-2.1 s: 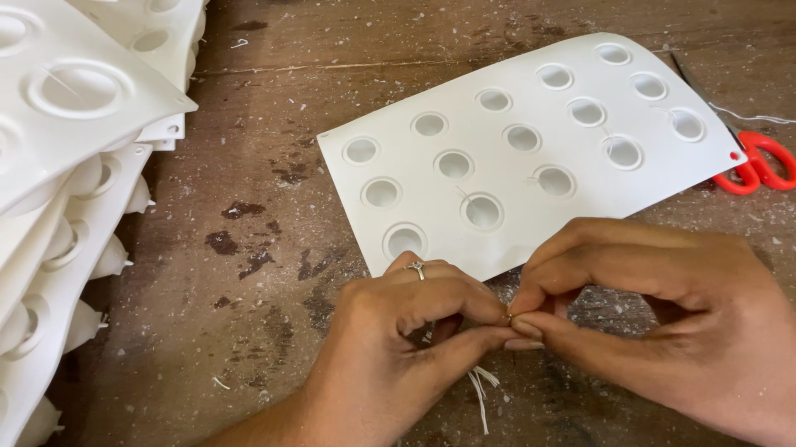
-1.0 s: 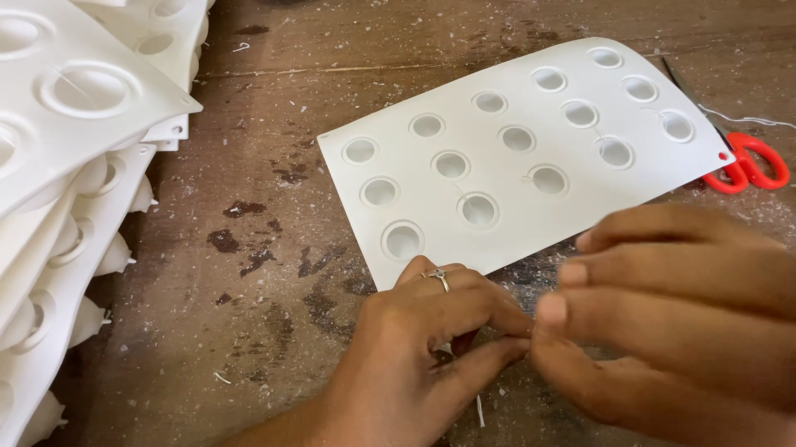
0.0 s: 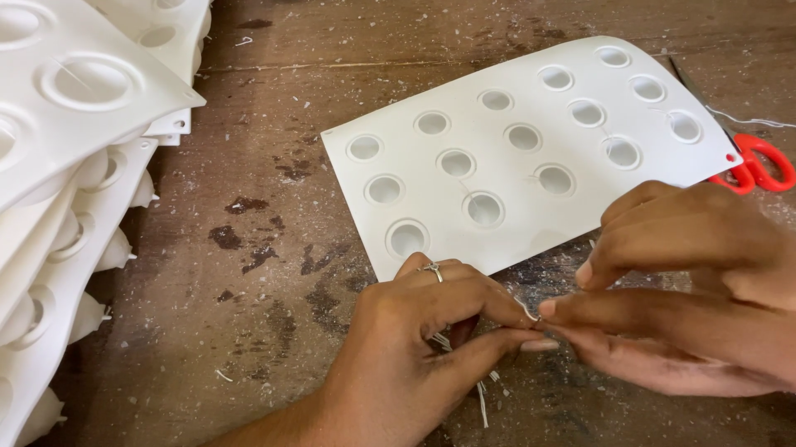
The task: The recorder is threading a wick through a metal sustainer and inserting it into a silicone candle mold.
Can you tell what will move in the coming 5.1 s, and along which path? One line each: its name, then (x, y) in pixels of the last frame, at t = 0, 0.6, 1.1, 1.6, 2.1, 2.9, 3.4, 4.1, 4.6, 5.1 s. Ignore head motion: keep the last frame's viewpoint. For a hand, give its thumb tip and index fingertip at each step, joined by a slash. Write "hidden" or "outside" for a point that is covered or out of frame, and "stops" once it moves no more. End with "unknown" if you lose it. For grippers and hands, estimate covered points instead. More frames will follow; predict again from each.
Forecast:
white silicone mold with fifteen round cavities: (524, 138) (524, 138) (524, 138) (509, 153) (508, 146) (518, 134) (516, 138) (525, 145) (525, 142) (517, 136)
long metal needle: (539, 323) (535, 295) (531, 269) (409, 223) (412, 232) (411, 229) (419, 207) (429, 182) (447, 279) (520, 351)
short white wick: (529, 312) (513, 293) (586, 254) hidden hidden hidden hidden hidden (425, 245) (416, 268)
left hand: (517, 344)/(515, 332) (507, 347)/(511, 334) (371, 154)/(374, 190) (399, 286)/(366, 304) (401, 286)/(366, 313) (412, 260)/(403, 281) (412, 224)/(401, 248) (409, 205)/(411, 226) (389, 200)/(409, 207) (379, 200)/(393, 223)
right hand: (568, 328)/(559, 302) (571, 370)/(521, 333) (591, 273)/(592, 262) (452, 190)/(453, 181) (455, 205)/(451, 195) (446, 204)/(444, 198) (445, 208)/(447, 197) (459, 283)/(456, 287) (467, 321)/(484, 335) (598, 402)/(633, 397)

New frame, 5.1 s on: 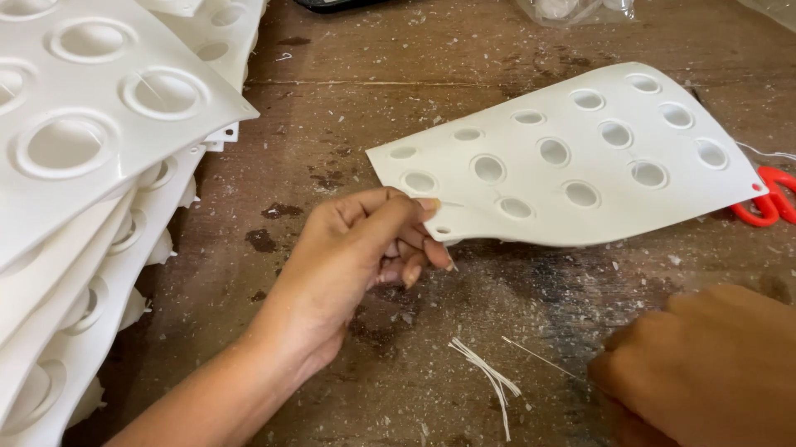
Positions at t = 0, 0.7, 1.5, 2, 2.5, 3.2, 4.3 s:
white silicone mold with fifteen round cavities: (553, 151) (561, 152) (567, 156) (563, 152) (562, 154) (564, 155) (564, 167)
long metal needle: (551, 364) (586, 359) stops
left hand: (420, 210)/(433, 233) (457, 270)/(433, 278) (460, 299)/(443, 303) (446, 246)/(464, 269) (427, 266)/(475, 256) (427, 277)/(476, 256) (426, 234)/(396, 185)
right hand: (631, 418)/(667, 415) (486, 265)/(493, 250) (478, 291)/(480, 280) (513, 266)/(516, 258) (500, 259)/(499, 236) (498, 263)/(502, 238) (552, 233)/(555, 217)

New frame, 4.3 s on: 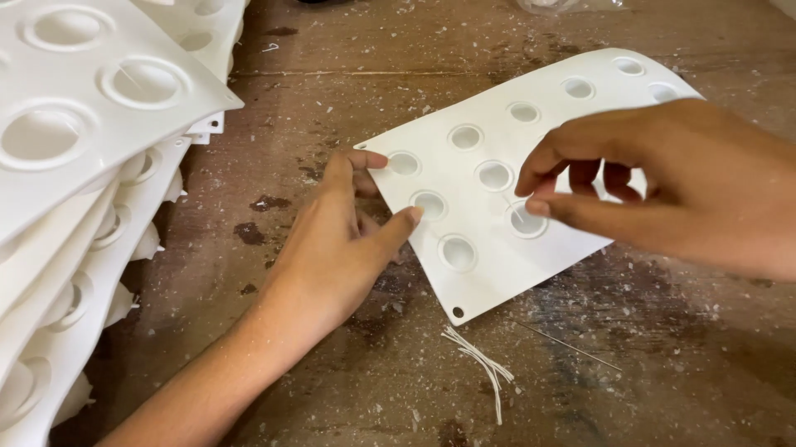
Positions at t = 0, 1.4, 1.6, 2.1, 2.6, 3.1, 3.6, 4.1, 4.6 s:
white silicone mold with fifteen round cavities: (547, 155) (547, 137) stops
long metal needle: (570, 346) (570, 346) (570, 346) (570, 346) (565, 346) (561, 346) (524, 306) (513, 343) (508, 323)
short white wick: hidden hidden (501, 360) (555, 300) (537, 334) (552, 304) (564, 276) (534, 297) (542, 297)
left hand: (407, 222)/(378, 173) (501, 393)/(517, 272) (498, 371)/(510, 273) (501, 378)/(514, 302) (481, 349)/(499, 316) (503, 343)/(492, 288) (503, 317)/(503, 302) (497, 310)/(500, 298) (504, 324)/(516, 303)
right hand: (532, 219)/(536, 204) (523, 371)/(515, 352) (523, 365)/(509, 350) (592, 238)/(572, 237) (547, 348)/(525, 305) (559, 345)/(559, 306) (569, 304)/(549, 276) (557, 294)/(521, 246) (561, 309)/(545, 242)

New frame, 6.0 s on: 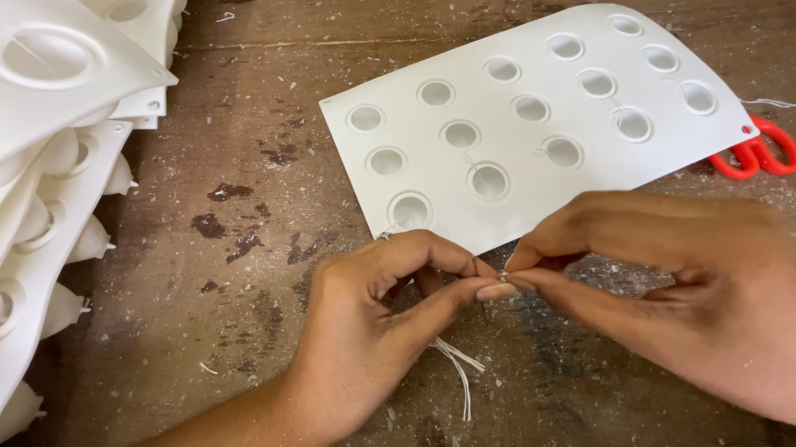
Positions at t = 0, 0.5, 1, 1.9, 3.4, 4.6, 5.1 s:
white silicone mold with fifteen round cavities: (531, 108) (531, 108) (531, 108) (531, 108) (531, 108) (517, 138) (528, 122)
long metal needle: (502, 278) (505, 283) hidden hidden hidden (403, 144) (396, 150)
short white wick: (506, 272) (508, 268) (509, 287) (513, 300) (514, 323) (463, 71) (425, 99)
left hand: (476, 289)/(479, 275) (494, 309)/(502, 291) (499, 318)/(508, 302) (496, 321)/(503, 316) (510, 336)/(514, 327) (361, 193)/(344, 224) (387, 199)/(370, 209)
right hand: (541, 285)/(530, 260) (535, 304)/(520, 283) (542, 316)/(520, 292) (545, 319)/(518, 296) (569, 357)/(551, 305) (483, 76)/(472, 85) (438, 101)/(439, 96)

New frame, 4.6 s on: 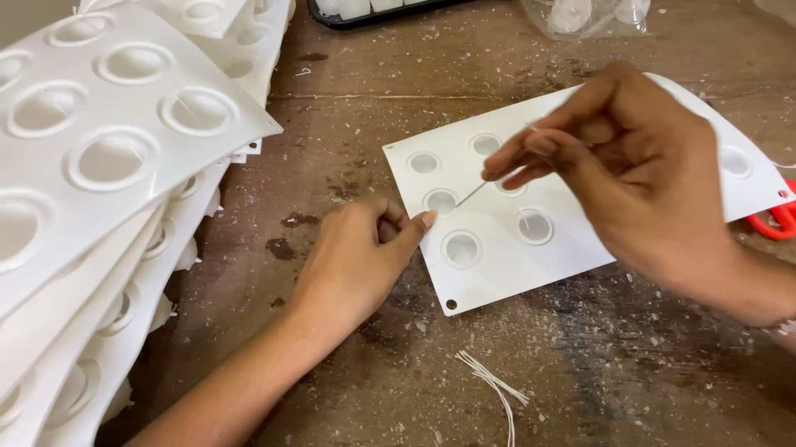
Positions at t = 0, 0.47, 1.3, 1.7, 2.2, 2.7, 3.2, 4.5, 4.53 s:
white silicone mold with fifteen round cavities: (566, 180) (576, 163) (576, 155) (582, 155) (575, 151) (563, 160) (570, 162) (588, 144) (588, 144)
long metal needle: (478, 189) (466, 201) (460, 200) (453, 202) hidden hidden hidden hidden hidden
short white wick: (532, 128) (487, 146) (475, 158) (460, 163) hidden hidden hidden (436, 219) (436, 219)
left hand: (422, 224)/(404, 251) (446, 231)/(431, 239) (448, 224)/(437, 229) (445, 219)/(443, 217) (447, 195)/(431, 211) (443, 192)/(429, 209) (433, 189)/(439, 195) (406, 256)/(454, 203) (404, 259)/(454, 202)
right hand: (550, 134)/(539, 140) (500, 148)/(500, 144) (489, 166)/(487, 155) (479, 169)/(482, 162) (467, 172)/(474, 164) (456, 174)/(459, 138) (528, 266)/(453, 166) (561, 141)/(529, 164) (561, 140)/(528, 164)

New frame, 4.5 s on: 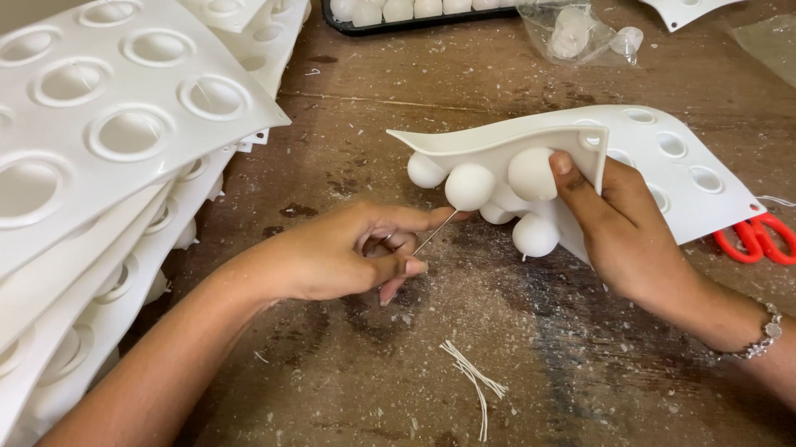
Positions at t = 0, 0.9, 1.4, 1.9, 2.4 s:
white silicone mold with fifteen round cavities: (585, 168) (561, 180) (552, 185) (556, 184) (545, 195)
short white wick: (435, 231) hidden hidden (411, 250) (420, 239)
left hand: (402, 268)/(453, 215) (410, 276)/(414, 261) (400, 267)/(405, 252) (405, 266)/(403, 252) (436, 273)/(439, 215)
right hand: (560, 163)/(527, 182) (517, 280)/(472, 246) (464, 231)/(448, 213) (442, 230)/(449, 227) (463, 215)/(448, 193)

